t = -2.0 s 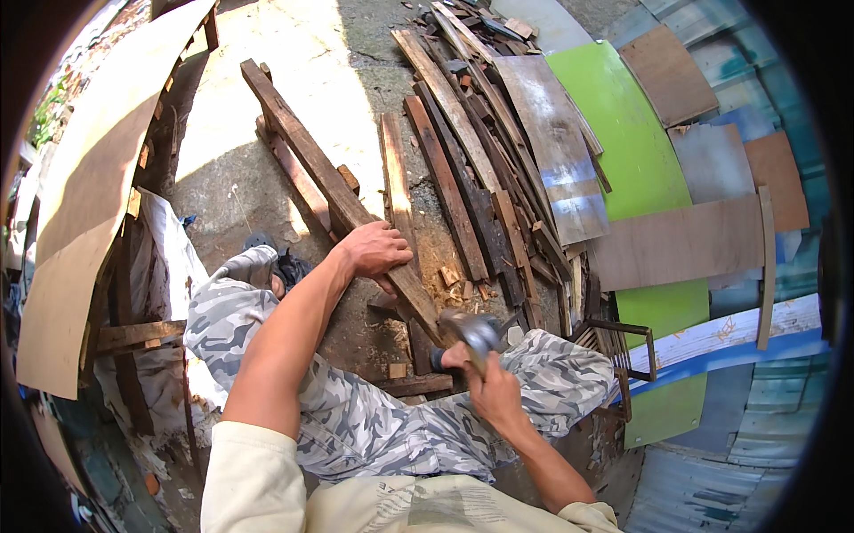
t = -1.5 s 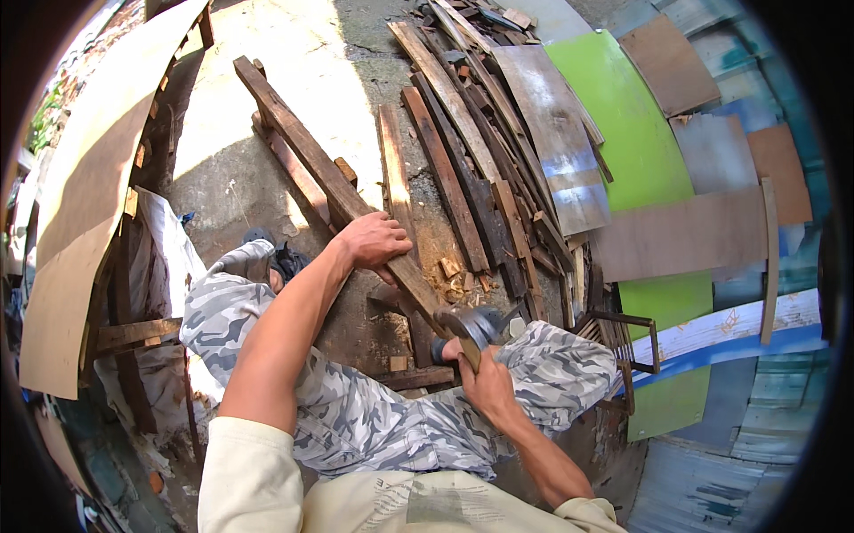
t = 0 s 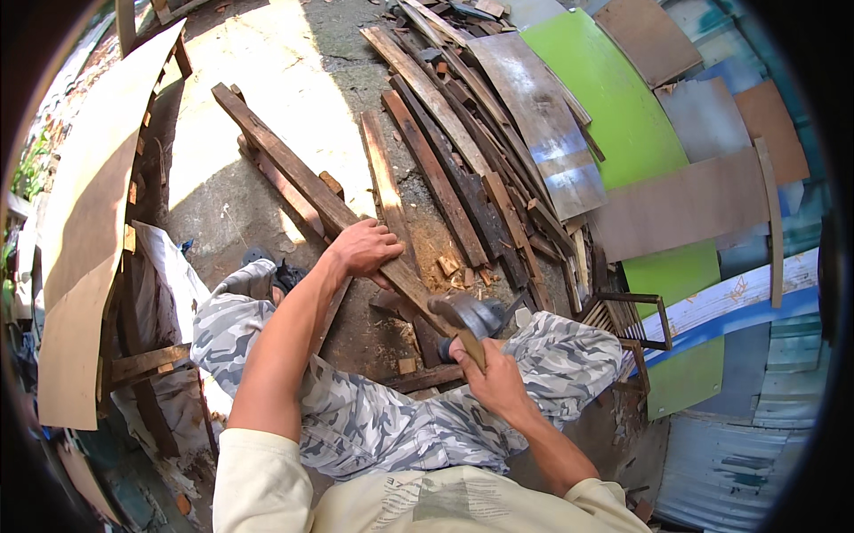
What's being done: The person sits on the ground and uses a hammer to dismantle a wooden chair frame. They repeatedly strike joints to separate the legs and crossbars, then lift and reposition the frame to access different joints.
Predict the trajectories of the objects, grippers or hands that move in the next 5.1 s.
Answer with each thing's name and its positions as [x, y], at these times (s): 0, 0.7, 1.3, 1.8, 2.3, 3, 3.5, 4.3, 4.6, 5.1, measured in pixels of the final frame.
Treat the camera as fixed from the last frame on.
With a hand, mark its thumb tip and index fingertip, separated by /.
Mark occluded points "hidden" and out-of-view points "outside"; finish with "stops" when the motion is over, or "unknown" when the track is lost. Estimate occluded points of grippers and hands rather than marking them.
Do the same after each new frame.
claw hammer with wooden handle: [468, 337] [540, 353] [474, 327] [485, 329] [481, 334] [456, 327] [434, 363] stops
wooden chair frame: [314, 197] [318, 196] [315, 193] [317, 196] [316, 198] [312, 201] [322, 204] [315, 216] [321, 219] [320, 202]
left hand: [386, 292]/[391, 252] [388, 290]/[392, 252] [388, 294]/[392, 257] [388, 292]/[389, 253] [386, 293]/[390, 254] [397, 273]/[381, 244] [390, 250]/[337, 250] [333, 261]/[347, 245] [323, 238]/[342, 241] [345, 253]/[349, 259]
right hand: [459, 356]/[474, 347] [514, 368]/[498, 362] [471, 345]/[475, 348] [483, 343]/[484, 344] [478, 338]/[484, 347] [440, 329]/[446, 336] [433, 286]/[437, 302] [425, 292]/[408, 308] [420, 308]/[418, 306] [424, 338]/[430, 315]

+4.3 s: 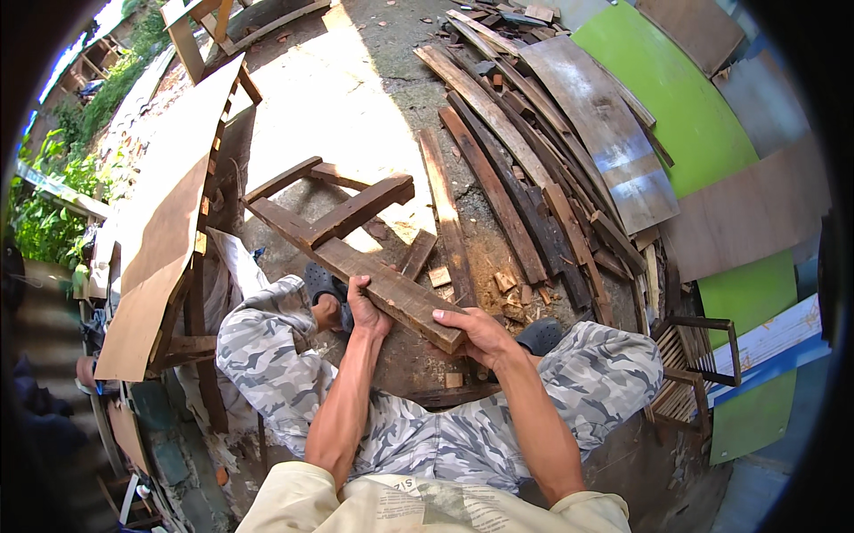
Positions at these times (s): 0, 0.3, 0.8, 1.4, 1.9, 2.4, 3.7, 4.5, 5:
wooden chair frame: [344, 233] [354, 236] [345, 221] [398, 199] [415, 214] [386, 197] stops
short dark wooden crossbar: hidden hidden hidden hidden hidden hidden [468, 358] [441, 346] [443, 318]
left hand: [365, 274]/[383, 260] [359, 253]/[384, 256] [375, 268]/[383, 273] [409, 255]/[414, 267] [422, 269]/[410, 279] [364, 253]/[362, 253] [396, 177]/[372, 190] stops
right hand: [439, 308]/[429, 323] [438, 324]/[445, 322] [426, 353]/[443, 331] [429, 343]/[454, 323] [433, 348]/[453, 341] [449, 342]/[468, 325] [495, 367]/[503, 369] [461, 365]/[492, 353] [466, 306]/[489, 292]

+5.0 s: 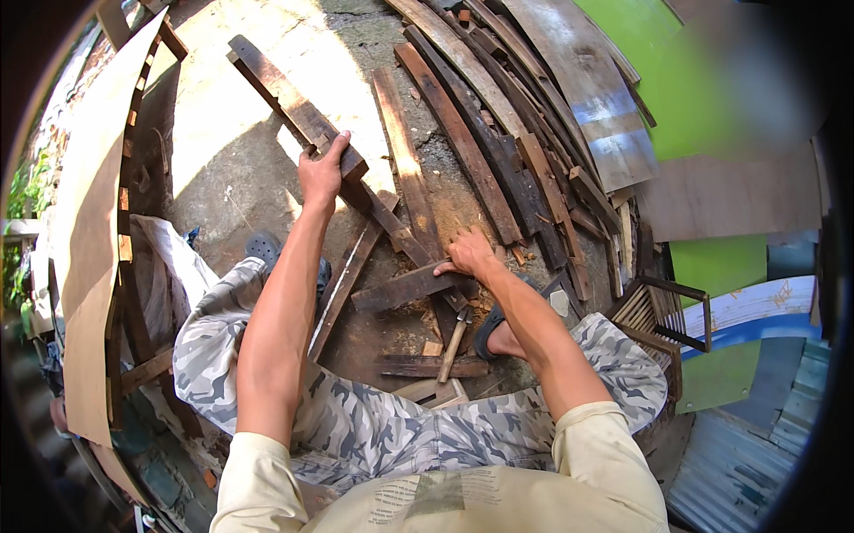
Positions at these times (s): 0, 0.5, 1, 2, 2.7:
short dark wooden crossbar: [408, 286] [418, 279] [431, 290] [435, 287] [446, 281]
right hand: [435, 274]/[458, 255] [463, 252]/[474, 247] [477, 254]/[483, 243] [482, 234]/[490, 242] [473, 343]/[470, 350]

